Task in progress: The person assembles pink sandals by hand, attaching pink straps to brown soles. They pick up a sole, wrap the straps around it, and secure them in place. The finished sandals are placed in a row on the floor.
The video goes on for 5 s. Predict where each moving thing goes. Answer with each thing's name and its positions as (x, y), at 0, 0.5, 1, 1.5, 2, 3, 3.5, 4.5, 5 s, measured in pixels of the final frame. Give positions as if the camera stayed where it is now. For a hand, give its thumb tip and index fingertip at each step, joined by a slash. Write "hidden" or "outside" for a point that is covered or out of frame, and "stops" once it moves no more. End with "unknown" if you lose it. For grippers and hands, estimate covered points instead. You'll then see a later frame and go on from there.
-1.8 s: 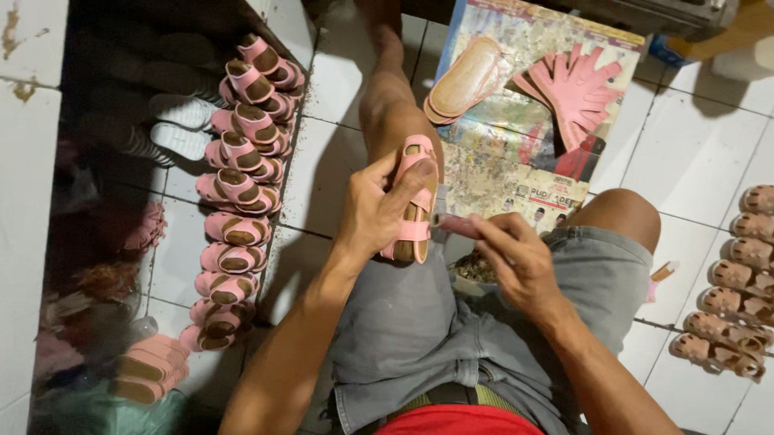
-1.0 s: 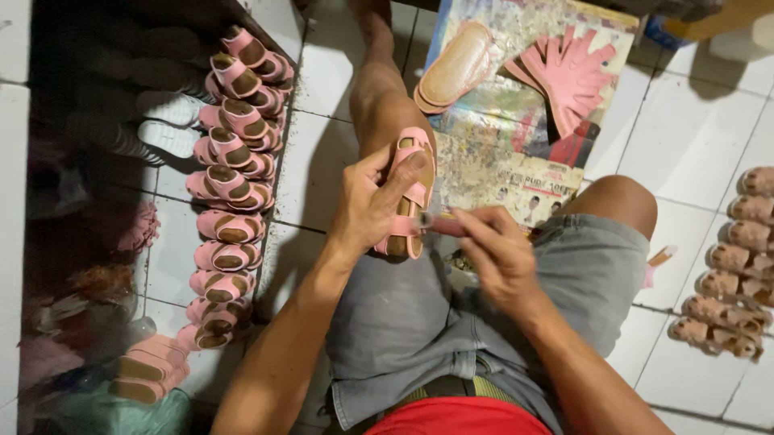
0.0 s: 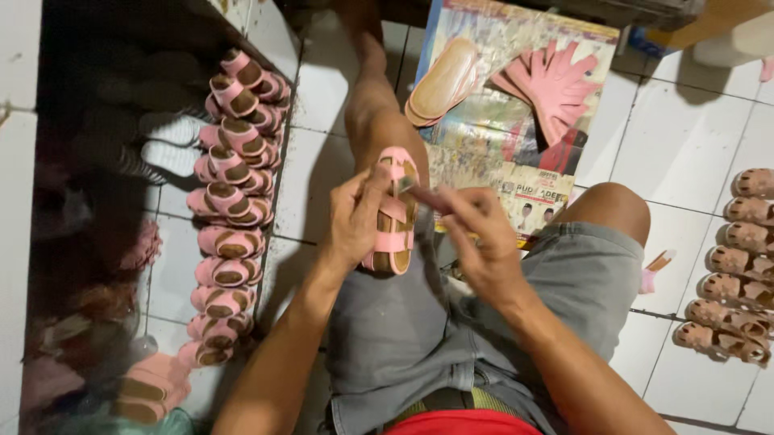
pink sandal on a wooden last: (392, 211) (395, 214) (386, 212) (393, 228) (396, 236) (388, 226) (405, 192) (382, 195) (405, 217)
dark red pipe tool: (427, 197) (404, 204) (392, 210) (441, 195) (404, 213) (448, 225) (459, 195) (429, 189) (453, 214)
left hand: (381, 168)/(403, 185) (385, 169)/(405, 189) (366, 168)/(392, 181) (420, 238)/(419, 180) (424, 241)/(429, 197) (411, 248)/(419, 181) (426, 229)/(427, 163) (414, 224)/(410, 160) (424, 240)/(428, 178)
right hand: (447, 222)/(445, 192) (440, 226)/(433, 195) (417, 230)/(412, 202) (462, 224)/(460, 192) (451, 230)/(442, 202) (464, 231)/(459, 204) (469, 213)/(465, 185) (436, 203)/(434, 175) (460, 226)/(457, 198)

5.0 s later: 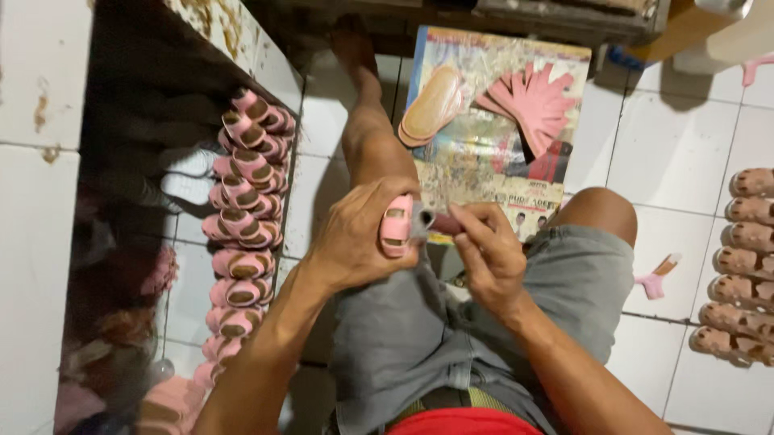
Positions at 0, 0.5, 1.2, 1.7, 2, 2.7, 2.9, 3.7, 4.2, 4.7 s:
pink sandal on a wooden last: (398, 226) (401, 237) (467, 258) (390, 219) (398, 231) (414, 232) (389, 234) (384, 206) (387, 213) (382, 218)
dark red pipe tool: (444, 222) (415, 225) (456, 176) (430, 244) (448, 242) (438, 286) (467, 253) (392, 256) (403, 248) (432, 234)
left hand: (417, 247)/(416, 189) (414, 251)/(418, 194) (500, 320)/(500, 242) (378, 200)/(391, 187) (382, 201)/(417, 188) (399, 216)/(435, 194) (378, 196)/(395, 190) (377, 179)/(360, 161) (374, 182)/(372, 161) (367, 187)/(367, 165)
right hand: (452, 234)/(446, 208) (446, 244)/(438, 218) (409, 259)/(408, 230) (448, 261)/(445, 234) (462, 252)/(456, 228) (457, 282)/(451, 263) (486, 260)/(478, 237) (430, 258)/(420, 237) (425, 252)/(414, 231) (448, 240)/(438, 217)

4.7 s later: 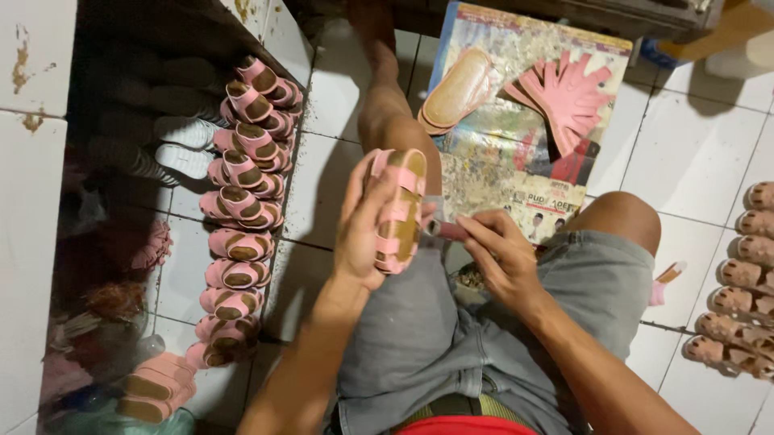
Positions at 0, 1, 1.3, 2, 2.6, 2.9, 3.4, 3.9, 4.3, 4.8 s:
pink sandal on a wooden last: (398, 210) (404, 214) (402, 216) (406, 221) (405, 221) (405, 222) (436, 254) (500, 258) (498, 261) (489, 364)
dark red pipe tool: (449, 230) (432, 216) (438, 225) (406, 201) (460, 198) (456, 203) (535, 224) (572, 349) (520, 354) (661, 390)
left hand: (385, 176)/(384, 151) (387, 179)/(391, 153) (390, 187)/(388, 158) (398, 191)/(388, 155) (405, 198)/(390, 165) (404, 200)/(389, 164) (452, 245)/(439, 183) (422, 196)/(525, 204) (448, 179)/(522, 210) (432, 333)/(510, 314)
right hand: (465, 237)/(457, 213) (447, 229)/(440, 202) (453, 236)/(446, 209) (449, 223)/(443, 194) (472, 214)/(467, 186) (469, 215)/(464, 188) (532, 248)/(509, 219) (497, 303)/(546, 255) (502, 292)/(542, 270) (548, 351)/(542, 307)

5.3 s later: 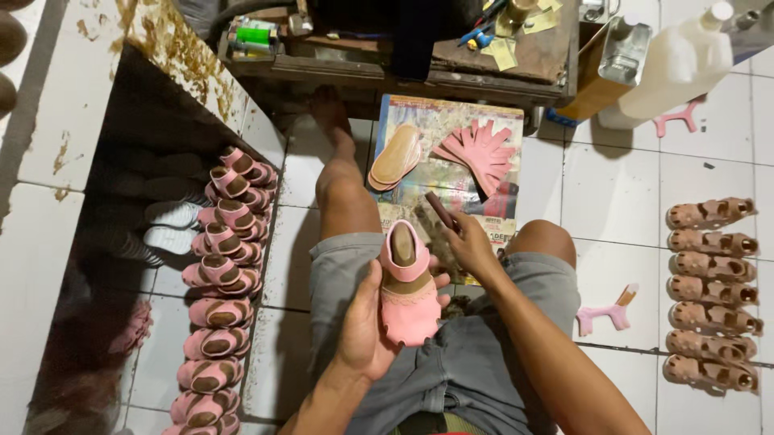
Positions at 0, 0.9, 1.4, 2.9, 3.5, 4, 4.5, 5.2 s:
pink sandal on a wooden last: (408, 285) (433, 308) (443, 322) (265, 277) (201, 324) (203, 301) stops
dark red pipe tool: (441, 213) (436, 188) stops
brown wooden shoe last: (10, 39) (10, 39) (10, 39) (10, 39) (10, 39) (10, 39) (10, 39) outside
left hand: (370, 262)/(419, 251) (453, 327)/(422, 269) (466, 341)/(430, 294) (228, 302)/(226, 276) (160, 329)/(156, 329) (183, 265)/(156, 291) (200, 203)/(198, 190) outside
right hand: (431, 216)/(434, 200) (460, 286)/(429, 283) (448, 271)/(417, 280) (394, 203)/(407, 176) (430, 229)/(434, 213) (430, 236)/(432, 222) (387, 245)/(389, 224) (388, 250)/(389, 228)

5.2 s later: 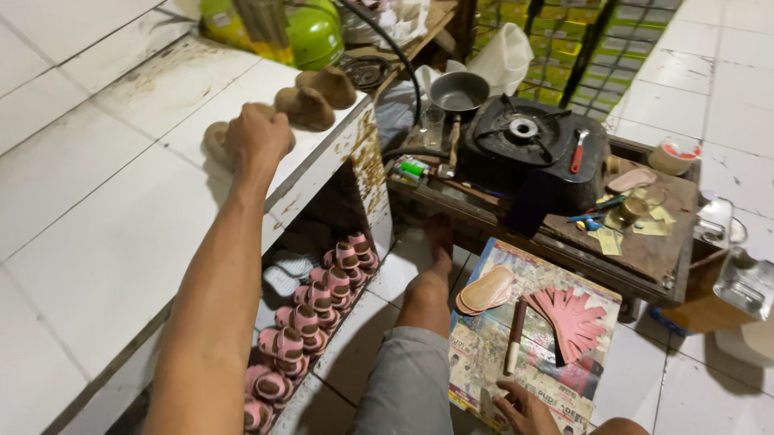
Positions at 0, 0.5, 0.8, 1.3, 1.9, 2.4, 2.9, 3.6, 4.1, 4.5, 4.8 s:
brown wooden shoe last: (269, 124) (498, 429) outside outside (533, 425) (538, 433) outside (516, 396) (522, 422) (531, 426) (506, 401)
tan insole with pink edge: (486, 289) (486, 289) (486, 289) (505, 297) (497, 303) (493, 307) (492, 308) (490, 352) (508, 366) (524, 375) (498, 352)
left hand: (288, 105)/(269, 107) outside/(493, 403) (528, 362)/(526, 351) (516, 314)/(510, 278) (507, 296)/(497, 285) (500, 294)/(486, 287) (505, 299)/(491, 294) (486, 401)/(484, 365) outside/(506, 363) outside/(525, 374) outside/(495, 351)
right hand: (464, 377)/(470, 358) (526, 373)/(492, 365) (560, 426)/(532, 413) (544, 404)/(518, 400) (539, 383)/(514, 375) (540, 395)/(524, 386) (553, 424)/(526, 404) outside/(546, 400) outside outside outside/(544, 428)

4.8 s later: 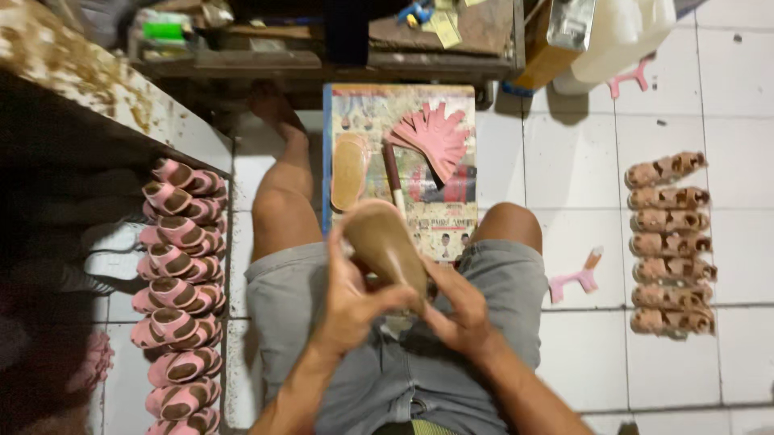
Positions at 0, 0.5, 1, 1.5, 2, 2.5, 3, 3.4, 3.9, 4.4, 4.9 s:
brown wooden shoe last: (387, 251) (382, 255) (451, 139) (437, 135) (481, 225) (481, 243) (467, 248) (411, 245) (417, 369) (410, 394) outside
tan insole with pink edge: (360, 210) (363, 216) (393, 202) (431, 184) (482, 160) (476, 193) (456, 202) hidden hidden hidden hidden
pink fan-shaped strap piece: (434, 138) (432, 138) (427, 134) (562, 176) (537, 212) (538, 225) (527, 231) (487, 227) (423, 319) (410, 346) (390, 405)
left hand: (406, 295)/(354, 214) (399, 282)/(360, 223) (482, 134)/(440, 99) (458, 139)/(420, 109) (518, 287)/(452, 161) (517, 323)/(453, 193) (505, 322)/(446, 202) (434, 276)/(387, 199) (442, 408)/(425, 300) outside/(422, 332) outside/(400, 361)
right hand: (417, 301)/(425, 258) (410, 158)/(425, 131) (446, 123)/(439, 108) (571, 180)/(565, 167) (477, 267)/(524, 232) (485, 287)/(527, 259) (489, 296)/(512, 263) (492, 265)/(508, 230) (431, 336)/(473, 260) (415, 362)/(408, 327) (394, 410)/(388, 377)

